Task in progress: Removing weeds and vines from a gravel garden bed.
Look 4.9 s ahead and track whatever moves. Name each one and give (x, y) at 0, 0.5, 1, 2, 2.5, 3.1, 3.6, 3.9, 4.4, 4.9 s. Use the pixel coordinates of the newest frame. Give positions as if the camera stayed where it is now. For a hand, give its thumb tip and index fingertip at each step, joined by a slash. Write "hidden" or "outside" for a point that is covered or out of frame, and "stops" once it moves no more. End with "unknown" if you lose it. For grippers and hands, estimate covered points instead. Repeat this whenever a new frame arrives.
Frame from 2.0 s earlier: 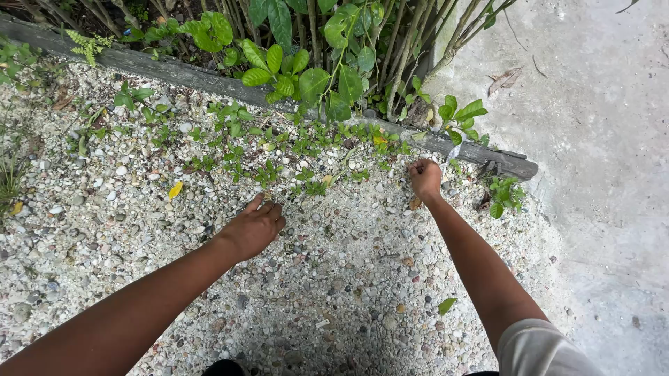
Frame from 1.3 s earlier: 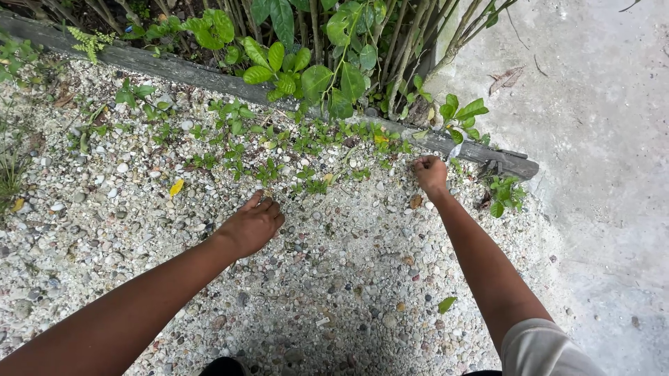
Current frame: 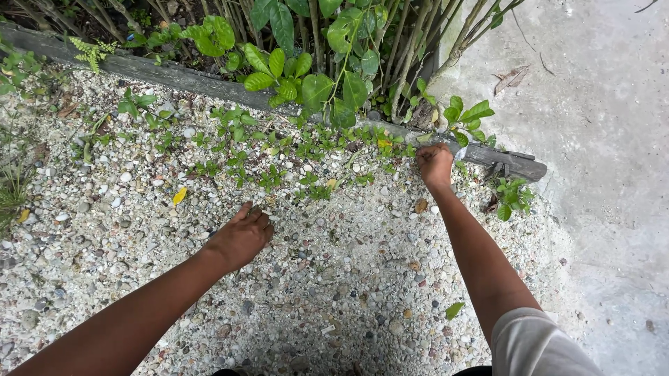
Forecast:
wispy weed tuft with roots: hidden (423, 157) (413, 153) (419, 167) (418, 169) (421, 170) (427, 169) (453, 181) (447, 201) (447, 201)
right hand: (420, 157)/(418, 153) (423, 153)/(425, 153) (418, 138)/(412, 138) (415, 160)/(414, 157) (415, 162)/(412, 161) (425, 160)/(419, 160) (434, 162)/(428, 159) (457, 177)/(452, 174) (456, 178)/(446, 172) (423, 182)/(428, 178)

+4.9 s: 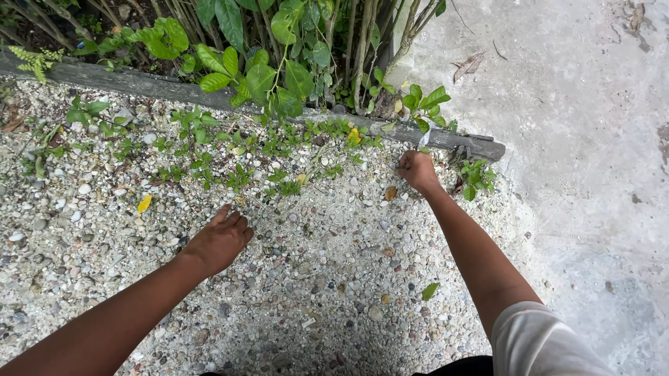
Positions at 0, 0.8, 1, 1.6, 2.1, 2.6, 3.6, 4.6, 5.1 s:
right hand: (397, 173)/(402, 168) (407, 171)/(404, 172) (408, 170)/(412, 173) (434, 167)/(437, 162) (430, 168)/(430, 165) (435, 170)/(432, 171) (435, 161)/(437, 157) (437, 160)/(438, 159) (440, 154)/(436, 149)

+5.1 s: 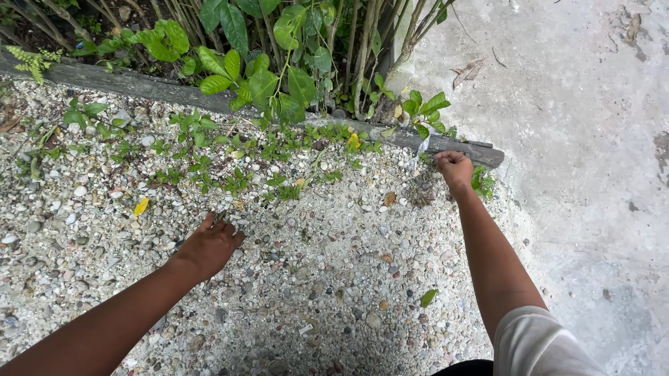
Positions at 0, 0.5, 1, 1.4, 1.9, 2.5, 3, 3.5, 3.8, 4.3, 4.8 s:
small green weed sprig: (424, 158) (434, 157) (434, 157) (426, 177) (411, 186) stops
left hand: (217, 247)/(241, 231) (214, 249)/(237, 235) (212, 249)/(235, 233) (214, 249)/(237, 235) (218, 250)/(239, 236) (214, 251)/(234, 242) (209, 250)/(231, 243) (214, 247)/(232, 239) stops
right hand: (439, 162)/(435, 157) (430, 160)/(432, 157) (432, 158)/(435, 160) (424, 174)/(420, 176) (427, 187)/(421, 188) (476, 182)/(477, 173) (449, 176)/(452, 166) (461, 175)/(458, 176) (459, 177)/(454, 177) (475, 165)/(475, 168) (467, 181)/(474, 175)

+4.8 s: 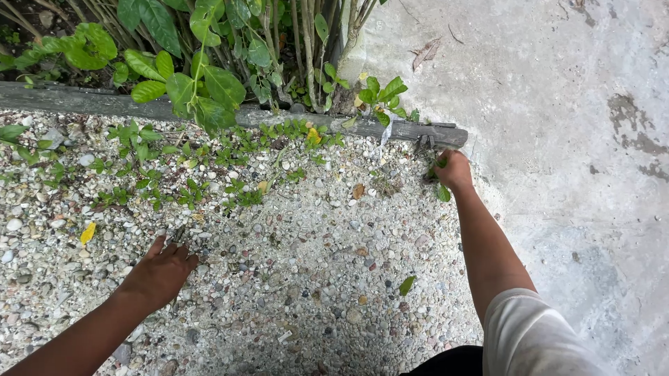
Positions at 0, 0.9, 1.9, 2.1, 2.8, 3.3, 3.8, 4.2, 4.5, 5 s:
dark brown dead leaf: (429, 178) (429, 178) hidden hidden (433, 168) (427, 162) (429, 162) (393, 188) stops
right hand: (434, 169)/(441, 162) (441, 164)/(439, 170) (405, 184)/(394, 179) (419, 162)/(406, 161) (432, 162)/(438, 157) (426, 160)/(424, 151) (427, 167)/(430, 162) (435, 149)/(432, 150) (437, 157)/(434, 147) (437, 166)/(445, 164)

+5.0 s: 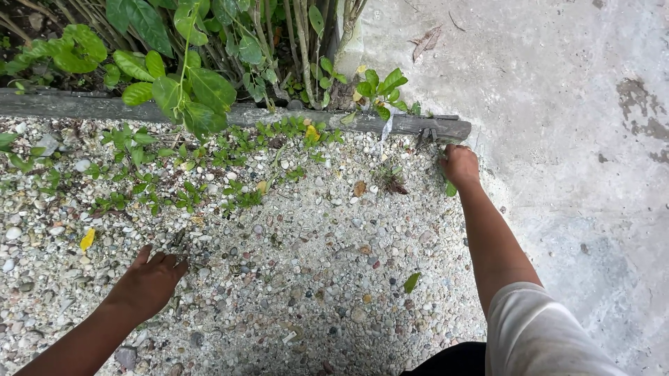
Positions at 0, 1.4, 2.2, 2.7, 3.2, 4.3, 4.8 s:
leafy green weed: (448, 178) (440, 179) (442, 168) (437, 170) (438, 171) (439, 172) (444, 174)
right hand: (438, 163)/(446, 160) (435, 161)/(438, 158) (462, 159)/(456, 155) (433, 157)/(442, 150) (440, 159)/(438, 154) (437, 158)/(442, 155) (449, 159)/(449, 157)

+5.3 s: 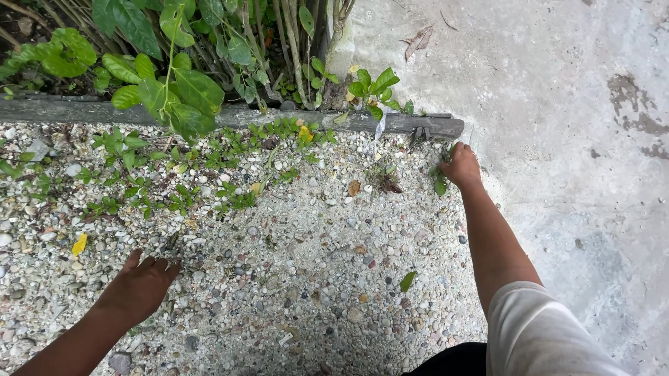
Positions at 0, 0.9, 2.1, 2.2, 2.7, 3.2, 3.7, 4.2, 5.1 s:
leafy green weed: (440, 174) (451, 177) (440, 201) (444, 192) (426, 169) (395, 179) stops
left hand: (151, 283)/(175, 266) (153, 281)/(176, 265) (145, 281)/(171, 265) (148, 281)/(173, 267) (138, 290)/(167, 270) (134, 294)/(159, 275) (136, 276)/(167, 259) (94, 300)/(111, 270) (1, 361)/(1, 335)
right hand: (438, 166)/(453, 155) (452, 171)/(449, 170) (440, 202)/(444, 206) (450, 190)/(452, 194) (410, 157)/(406, 157) (436, 178)/(432, 173) (379, 271)/(370, 259) (308, 211)/(313, 208) (288, 194)/(285, 192)

